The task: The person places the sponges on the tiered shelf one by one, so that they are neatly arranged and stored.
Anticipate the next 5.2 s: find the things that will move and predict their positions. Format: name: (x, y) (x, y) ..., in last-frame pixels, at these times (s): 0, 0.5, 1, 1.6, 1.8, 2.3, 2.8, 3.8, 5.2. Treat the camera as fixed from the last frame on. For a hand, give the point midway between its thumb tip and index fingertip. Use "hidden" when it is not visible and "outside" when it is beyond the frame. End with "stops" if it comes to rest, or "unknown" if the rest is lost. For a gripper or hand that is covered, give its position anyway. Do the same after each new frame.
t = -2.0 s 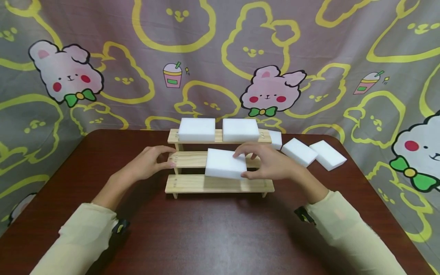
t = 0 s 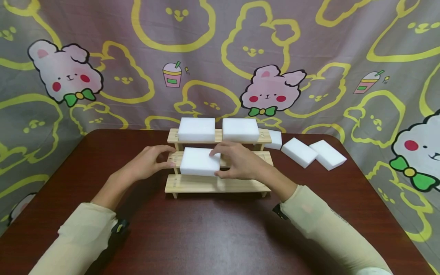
right hand: (212, 166) (212, 166) (210, 163) (208, 160) (207, 158) (207, 157) (207, 157) (250, 159) (304, 155)

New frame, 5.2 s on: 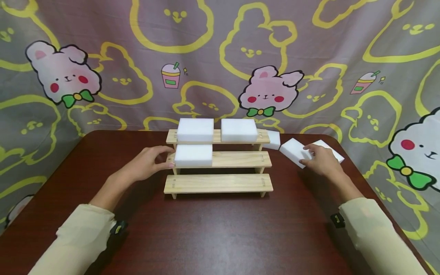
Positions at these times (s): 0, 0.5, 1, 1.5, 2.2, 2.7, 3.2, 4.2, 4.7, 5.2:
white rectangular sponge: (296, 153) (296, 154) (297, 153) (299, 150) (296, 147) (296, 148) (303, 146) (297, 142) (294, 145) (288, 150)
right hand: (302, 155) (302, 158) (302, 159) (302, 157) (297, 153) (299, 153) (308, 149) (306, 146) (305, 148) (300, 153)

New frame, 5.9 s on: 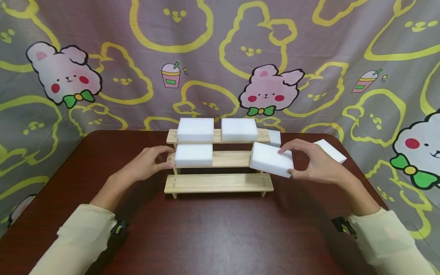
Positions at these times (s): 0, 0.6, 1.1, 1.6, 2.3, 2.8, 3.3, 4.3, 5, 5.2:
white rectangular sponge: (272, 160) (254, 162) (243, 160) (242, 161) (242, 160) (240, 156) stops
right hand: (284, 163) (265, 165) (254, 162) (253, 164) (252, 165) (252, 161) (253, 157) (261, 158) (282, 147) (281, 145)

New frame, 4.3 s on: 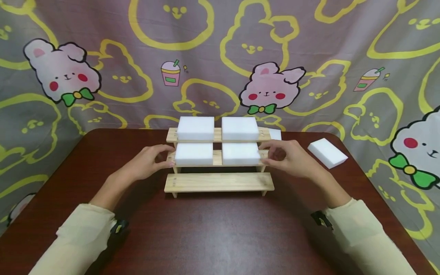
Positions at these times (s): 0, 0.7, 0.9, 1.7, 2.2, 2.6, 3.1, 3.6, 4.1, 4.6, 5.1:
white rectangular sponge: (274, 135) (274, 135) (274, 138) (275, 142) (278, 146) (277, 146) (282, 142) (289, 141) (292, 140) (295, 138) (291, 138)
right hand: (262, 156) (282, 145) (281, 143) (281, 147) (285, 150) (279, 149) (287, 146) (295, 144) (300, 142) stops

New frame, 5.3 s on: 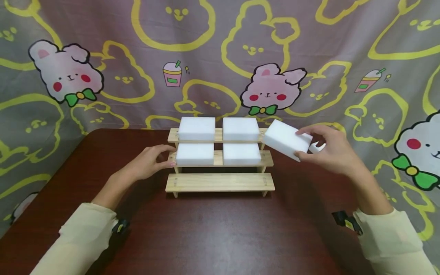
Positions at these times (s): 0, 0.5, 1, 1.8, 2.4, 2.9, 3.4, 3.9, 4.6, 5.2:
white rectangular sponge: (287, 141) (274, 145) (256, 156) (231, 178) (217, 192) (205, 190) (201, 188) (201, 188) (198, 183) (195, 180)
right hand: (297, 145) (286, 150) (269, 161) (244, 180) (230, 194) (217, 194) (212, 192) (211, 192) (209, 188) (206, 184)

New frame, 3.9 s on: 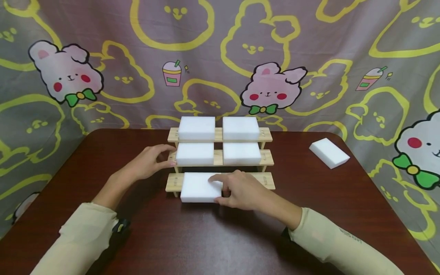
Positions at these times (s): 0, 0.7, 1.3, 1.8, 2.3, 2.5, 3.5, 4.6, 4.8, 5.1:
white rectangular sponge: (201, 187) (198, 182) (195, 179) stops
right hand: (211, 192) (209, 187) (206, 183) (206, 182) (205, 182) (206, 182) (261, 168) (320, 149) (326, 149) (328, 154)

